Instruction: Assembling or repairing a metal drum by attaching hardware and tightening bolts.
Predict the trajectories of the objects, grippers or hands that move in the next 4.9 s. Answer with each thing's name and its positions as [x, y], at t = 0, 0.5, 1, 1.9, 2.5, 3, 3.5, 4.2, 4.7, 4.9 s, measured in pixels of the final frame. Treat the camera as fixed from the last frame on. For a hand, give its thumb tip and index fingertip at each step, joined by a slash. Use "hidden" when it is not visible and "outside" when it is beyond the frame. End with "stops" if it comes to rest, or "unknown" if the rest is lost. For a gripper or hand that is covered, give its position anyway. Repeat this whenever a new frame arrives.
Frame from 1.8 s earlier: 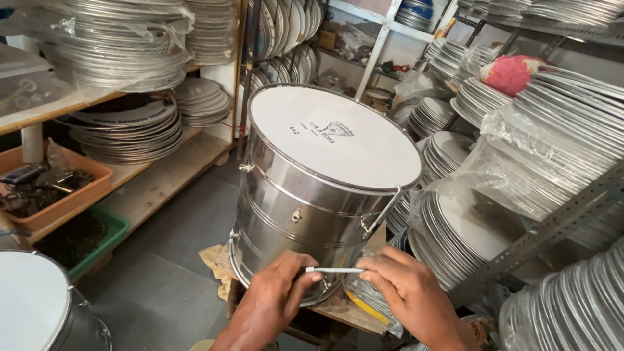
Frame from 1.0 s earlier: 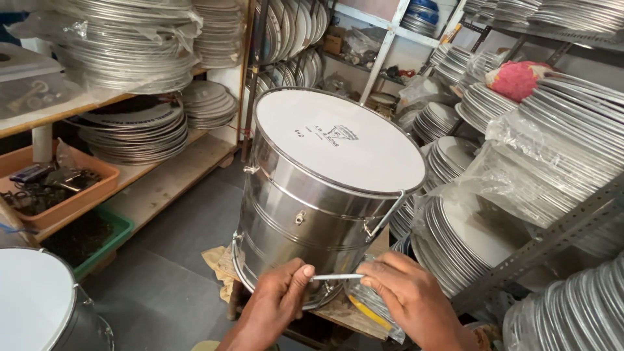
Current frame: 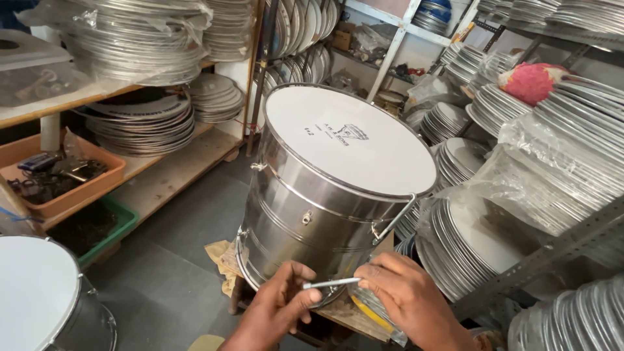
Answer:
steel drum with white printed head: [330, 191] [330, 191] [330, 191] [330, 191] [330, 191] [330, 191] [330, 191] [330, 191] [330, 191] [341, 200]
hooked metal tension rod: [333, 283] [326, 280] [293, 325] [266, 330] [229, 295] [244, 254] [231, 255] [197, 239] [208, 148] [243, 115]
left hand: [315, 287]/[315, 292] [300, 280]/[307, 291] [276, 305]/[279, 330] [240, 319]/[248, 336] [226, 277]/[238, 286] [234, 281]/[237, 290] [222, 277]/[221, 294] [190, 266]/[201, 276] [215, 172]/[222, 177] [275, 125]/[259, 130]
right hand: [363, 287]/[358, 274] [354, 285]/[346, 271] [319, 304]/[313, 300] [269, 313]/[264, 307] [252, 283]/[251, 274] [219, 176]/[215, 152] [227, 156]/[240, 108] [353, 94]/[340, 88] [476, 143]/[457, 151] [462, 155]/[438, 163]

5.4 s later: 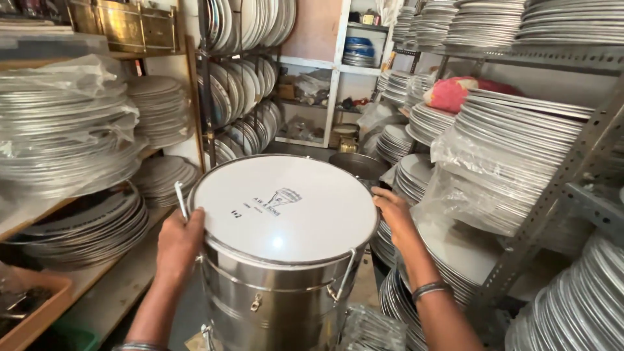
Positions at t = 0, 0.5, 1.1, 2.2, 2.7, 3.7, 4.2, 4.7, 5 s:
steel drum with white printed head: [283, 252] [282, 240] [274, 234] [262, 234] [241, 228] [262, 249] [283, 250] [276, 263] [276, 263]
hooked metal tension rod: [181, 202] [185, 199] [179, 199] [160, 209] [117, 213] [157, 229] [156, 235] [180, 215] [165, 206]
left hand: [198, 209]/[195, 220] [199, 209]/[195, 216] [188, 223]/[187, 221] [170, 243]/[172, 226] [136, 219]/[134, 219] [168, 237]/[179, 224] [168, 243]/[175, 228] [191, 227]/[197, 229] [195, 221]/[184, 214]
right hand: [375, 197]/[372, 188] [360, 181]/[354, 176] [358, 179]/[355, 179] [356, 182]/[352, 180] [356, 183]/[354, 181] [221, 289]/[225, 266] [200, 247]/[208, 235] [233, 253]/[229, 227] [439, 183]/[417, 170]

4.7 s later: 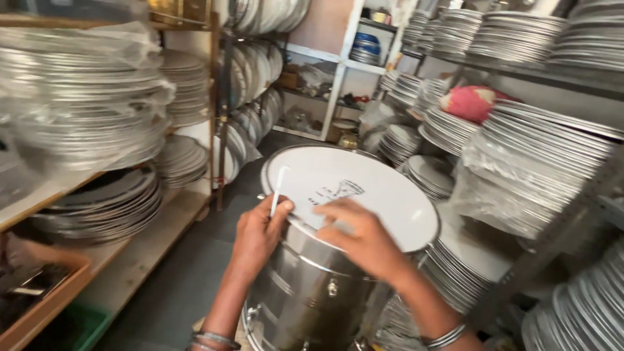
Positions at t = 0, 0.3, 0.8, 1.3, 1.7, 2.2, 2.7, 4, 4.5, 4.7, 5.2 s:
steel drum with white printed head: [341, 244] [341, 244] [351, 233] [346, 233] [349, 231] [339, 235] [343, 233] [356, 238] stops
hooked metal tension rod: [277, 191] [263, 182] [268, 182] [264, 182] [268, 180] [268, 181] [271, 181] [247, 194] [285, 210] stops
left hand: [291, 203]/[289, 206] [294, 197]/[275, 190] [294, 197]/[272, 199] [281, 198]/[266, 206] [280, 199]/[269, 208] [282, 195]/[270, 201] [286, 195]/[276, 183] [246, 208]/[250, 212] [280, 224]/[280, 227] [279, 227]/[272, 229] [278, 225]/[268, 224]
right hand: [332, 229]/[327, 205] [509, 178]/[472, 165] [489, 176]/[455, 168] [488, 205]/[454, 190] [476, 194]/[440, 185] [422, 191]/[419, 195] [418, 193]/[425, 196] [301, 223]/[311, 216] stops

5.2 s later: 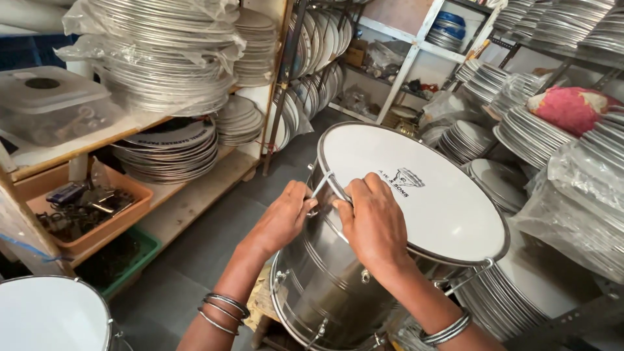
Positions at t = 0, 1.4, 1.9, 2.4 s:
right hand: [337, 204]/[352, 197] [339, 206]/[353, 199] [339, 205]/[353, 198] [338, 210]/[347, 184]

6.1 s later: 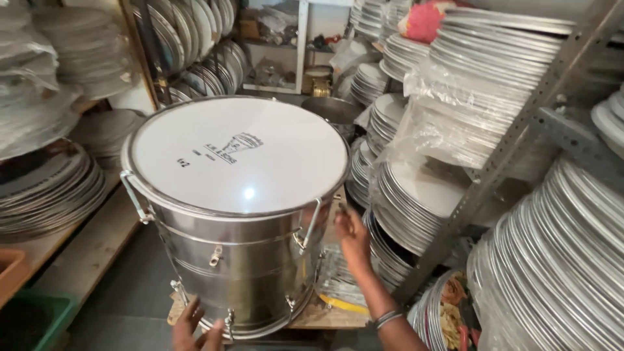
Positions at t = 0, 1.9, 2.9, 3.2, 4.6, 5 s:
right hand: [338, 219]/[341, 206] [326, 223]/[321, 220] [322, 202]/[319, 203] [321, 202]/[319, 201] [339, 189]/[334, 181] [328, 194]/[324, 194]

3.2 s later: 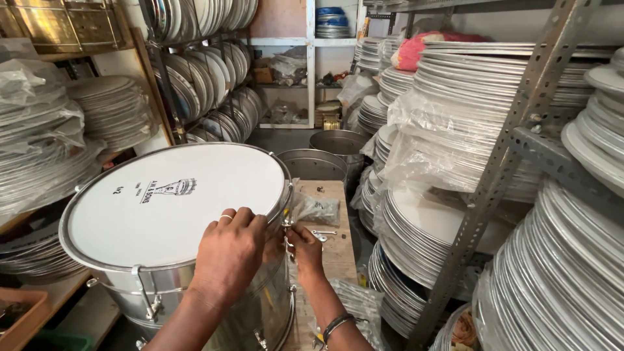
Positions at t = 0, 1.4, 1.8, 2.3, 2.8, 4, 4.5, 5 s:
steel drum with white printed head: [179, 242] [179, 242] [179, 242] [179, 242] [179, 242] [195, 247] [190, 241] [187, 237]
left hand: [254, 238]/[254, 232] [260, 236]/[255, 231] [268, 232]/[257, 232] [262, 238]/[261, 229] [255, 243]/[257, 225] [264, 236]/[264, 228] [266, 226]/[250, 223] [267, 221]/[254, 224]
right hand: [289, 231]/[286, 231] [301, 218]/[297, 210] [292, 223]/[290, 223] [290, 223]/[289, 224] [298, 213]/[299, 201] [299, 190]/[288, 180] [291, 188]/[289, 167] [289, 187]/[285, 167]

